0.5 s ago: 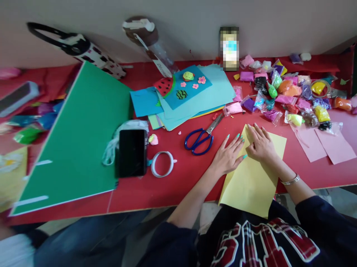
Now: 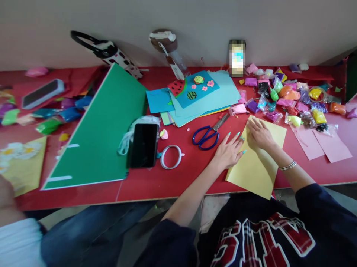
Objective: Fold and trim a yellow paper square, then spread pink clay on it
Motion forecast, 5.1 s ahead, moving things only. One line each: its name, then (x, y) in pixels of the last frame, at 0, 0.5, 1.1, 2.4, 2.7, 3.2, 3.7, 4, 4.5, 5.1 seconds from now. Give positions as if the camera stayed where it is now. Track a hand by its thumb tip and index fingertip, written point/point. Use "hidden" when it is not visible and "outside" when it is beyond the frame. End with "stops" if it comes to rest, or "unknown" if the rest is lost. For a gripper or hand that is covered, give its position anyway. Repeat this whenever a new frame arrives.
yellow paper sheet: (257, 159) (260, 157) (256, 163) (256, 167) (257, 165) (257, 165) (256, 166) (257, 167) stops
left hand: (245, 151)/(245, 140) (236, 177)/(238, 160) (223, 188)/(229, 176) (251, 160)/(251, 145) (250, 159)/(251, 145) (256, 137)/(257, 132) (252, 138)/(258, 133) (249, 143)/(255, 137) (244, 149)/(250, 142) (228, 173)/(236, 163)
right hand: (251, 134)/(245, 125) (248, 134)/(243, 125) (242, 142)/(240, 130) (252, 135)/(258, 134) (259, 126)/(265, 126) (259, 121)/(260, 124) (258, 121)/(259, 123) unknown

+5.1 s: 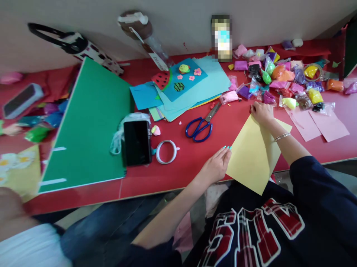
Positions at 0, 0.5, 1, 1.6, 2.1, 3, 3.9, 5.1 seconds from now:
yellow paper sheet: (255, 152) (255, 153) (256, 152) (246, 152) (237, 158) (239, 171) (242, 164) (242, 162)
left hand: (224, 161)/(232, 151) (214, 185)/(221, 172) (239, 148)/(239, 136) (229, 146)/(235, 139) (225, 137)/(228, 134) (237, 150)/(237, 138) (234, 139)/(233, 127) (234, 140)/(232, 127)
right hand: (252, 106)/(254, 108) (253, 106)/(255, 107) (253, 106)/(255, 108) (258, 113)/(262, 113) (252, 151)/(259, 131) (267, 123)/(267, 125) (237, 139)/(239, 141) (249, 135)/(251, 136)

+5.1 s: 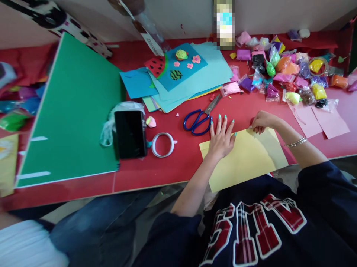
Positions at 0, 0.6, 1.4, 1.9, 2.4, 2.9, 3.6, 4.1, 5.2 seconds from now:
yellow paper sheet: (243, 157) (243, 155) (243, 156) (243, 155) (244, 156) (244, 156) (246, 155) (247, 152) (255, 152)
left hand: (234, 135)/(233, 121) (234, 135)/(233, 122) (235, 134)/(233, 121) (235, 134)/(233, 121) (235, 135)/(233, 121) (235, 134)/(232, 121) (240, 134)/(247, 124) (237, 141)/(239, 129) (220, 134)/(216, 124)
right hand: (250, 130)/(253, 131) (259, 125)/(263, 127) (253, 129)/(257, 130) (257, 128)/(261, 128) (273, 123)/(276, 124) (249, 132)/(252, 132) (256, 137)/(252, 122) (253, 140)/(251, 122) (268, 129)/(265, 129)

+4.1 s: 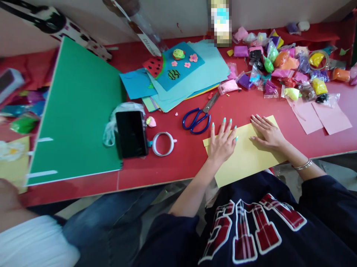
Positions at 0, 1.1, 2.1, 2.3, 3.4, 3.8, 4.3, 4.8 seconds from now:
yellow paper sheet: (246, 150) (254, 149) (286, 150) (289, 137) (256, 149) (263, 146) (261, 151) (264, 142)
left hand: (236, 138)/(237, 127) (219, 132)/(214, 122) (277, 137)/(268, 134) (246, 107)/(247, 107) (240, 118)/(239, 106) (239, 118)/(241, 107) stops
right hand: (252, 138)/(250, 120) (266, 126)/(264, 127) (316, 99)/(307, 113) (269, 66)/(269, 69) (245, 117)/(242, 104) (245, 118)/(242, 105) (245, 116)/(243, 105) (246, 112)/(242, 101)

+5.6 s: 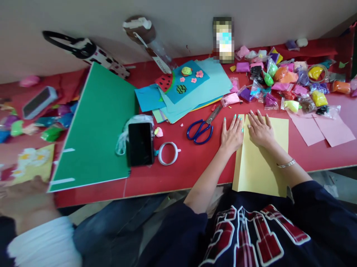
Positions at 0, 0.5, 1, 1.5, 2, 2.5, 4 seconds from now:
yellow paper sheet: (263, 155) (266, 150) (266, 150) (270, 146) (268, 142) (271, 142) (276, 140)
narrow yellow paper strip: hidden hidden (242, 147) (244, 141) (243, 139) (246, 139) (233, 131)
left hand: (242, 131)/(243, 119) (241, 131)/(243, 120) (243, 134)/(244, 122) (241, 138)/(242, 125) (242, 149)/(244, 136) (243, 160)/(245, 148) (246, 182)/(244, 166)
right hand: (249, 125)/(248, 113) (248, 124)/(245, 114) (251, 125)/(249, 115) (252, 132)/(251, 119) (251, 142)/(250, 128) (253, 149)/(251, 136) (257, 162)/(260, 145)

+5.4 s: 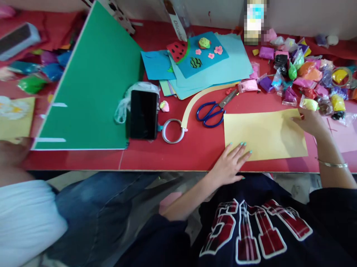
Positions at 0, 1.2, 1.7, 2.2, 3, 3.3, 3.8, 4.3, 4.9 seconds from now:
yellow paper sheet: (265, 135) (269, 145) stops
left hand: (244, 175)/(250, 153) (251, 149)/(252, 141) (253, 156)/(254, 146) stops

